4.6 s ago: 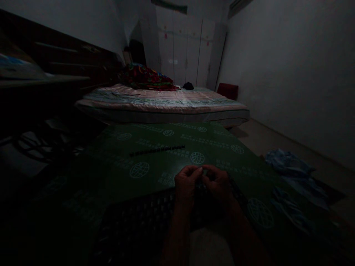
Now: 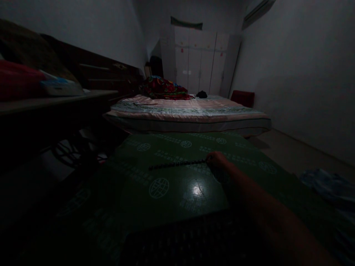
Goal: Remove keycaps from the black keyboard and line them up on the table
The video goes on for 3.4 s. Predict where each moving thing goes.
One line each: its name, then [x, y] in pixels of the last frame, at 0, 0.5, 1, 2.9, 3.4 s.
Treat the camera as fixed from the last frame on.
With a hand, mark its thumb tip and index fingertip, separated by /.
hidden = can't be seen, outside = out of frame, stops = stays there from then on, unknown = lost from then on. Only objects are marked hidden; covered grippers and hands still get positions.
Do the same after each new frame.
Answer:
thin metal prying tool: hidden hidden [296, 204] outside [270, 197]
right hand: [210, 162]/[207, 160] [214, 154]/[215, 155] [294, 179]/[282, 192] outside [260, 193]/[262, 201]

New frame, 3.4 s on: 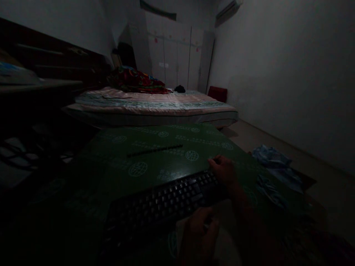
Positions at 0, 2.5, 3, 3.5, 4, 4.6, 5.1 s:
thin metal prying tool: [215, 160] [205, 165] [208, 163] [208, 163] [211, 163] [215, 160] [210, 164]
black keycap: hidden hidden hidden hidden hidden [199, 162] [188, 168]
left hand: [215, 221]/[217, 215] [204, 171]/[204, 176] [205, 173]/[207, 175] [204, 174]/[207, 174] [203, 174]/[206, 175] [199, 165]/[200, 166] [190, 168]/[188, 166]
right hand: [209, 159]/[211, 165] [202, 165]/[202, 168] [205, 163]/[204, 166] [206, 163]/[205, 166] [209, 158]/[209, 163] [213, 157]/[212, 161] [204, 164]/[201, 162]

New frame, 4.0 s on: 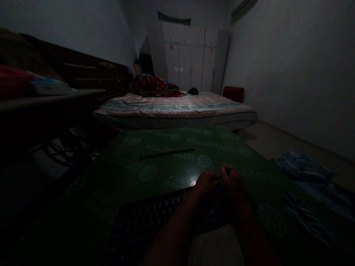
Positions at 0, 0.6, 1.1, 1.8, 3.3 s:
thin metal prying tool: [225, 171] [230, 168] [224, 173] [215, 185] hidden
black keycap: hidden [211, 170] [199, 176] hidden hidden
left hand: [216, 183]/[220, 183] [211, 173]/[213, 174] [200, 177]/[198, 174] [184, 212]/[182, 211] [159, 263]/[157, 264]
right hand: [223, 166]/[223, 171] [227, 165]/[226, 168] [216, 173]/[214, 169] [210, 179]/[208, 174] [175, 248]/[166, 236]

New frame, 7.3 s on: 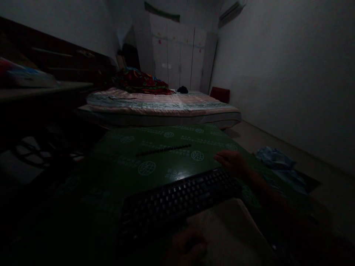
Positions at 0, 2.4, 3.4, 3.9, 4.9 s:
right hand: [215, 157]/[216, 162] outside outside [172, 245]/[173, 248] [120, 211]/[123, 215]

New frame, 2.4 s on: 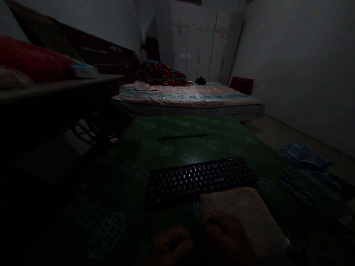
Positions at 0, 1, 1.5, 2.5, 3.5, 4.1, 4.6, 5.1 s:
thin metal prying tool: hidden hidden hidden [149, 182] [152, 176] [154, 173] [155, 171] [157, 171]
right hand: [203, 226]/[200, 228] [196, 227]/[195, 232] [188, 205]/[188, 209] [146, 177]/[148, 181] [150, 177]/[151, 181] [145, 179]/[150, 181] [146, 176]/[151, 179] [148, 176]/[152, 179]

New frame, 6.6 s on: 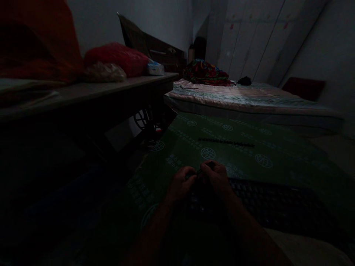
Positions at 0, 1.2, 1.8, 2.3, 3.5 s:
thin metal prying tool: [208, 166] [243, 155] [251, 155] [251, 154] [244, 154]
black keycap: [195, 175] [180, 172] [177, 173] [186, 162] [198, 139]
left hand: [195, 177]/[196, 174] [181, 177]/[185, 170] [176, 176]/[178, 176] [186, 165]/[187, 166] [198, 142]/[197, 144]
right hand: [201, 165]/[202, 169] [236, 150]/[233, 154] [245, 148]/[241, 153] [247, 147]/[242, 152] [240, 148]/[237, 154]

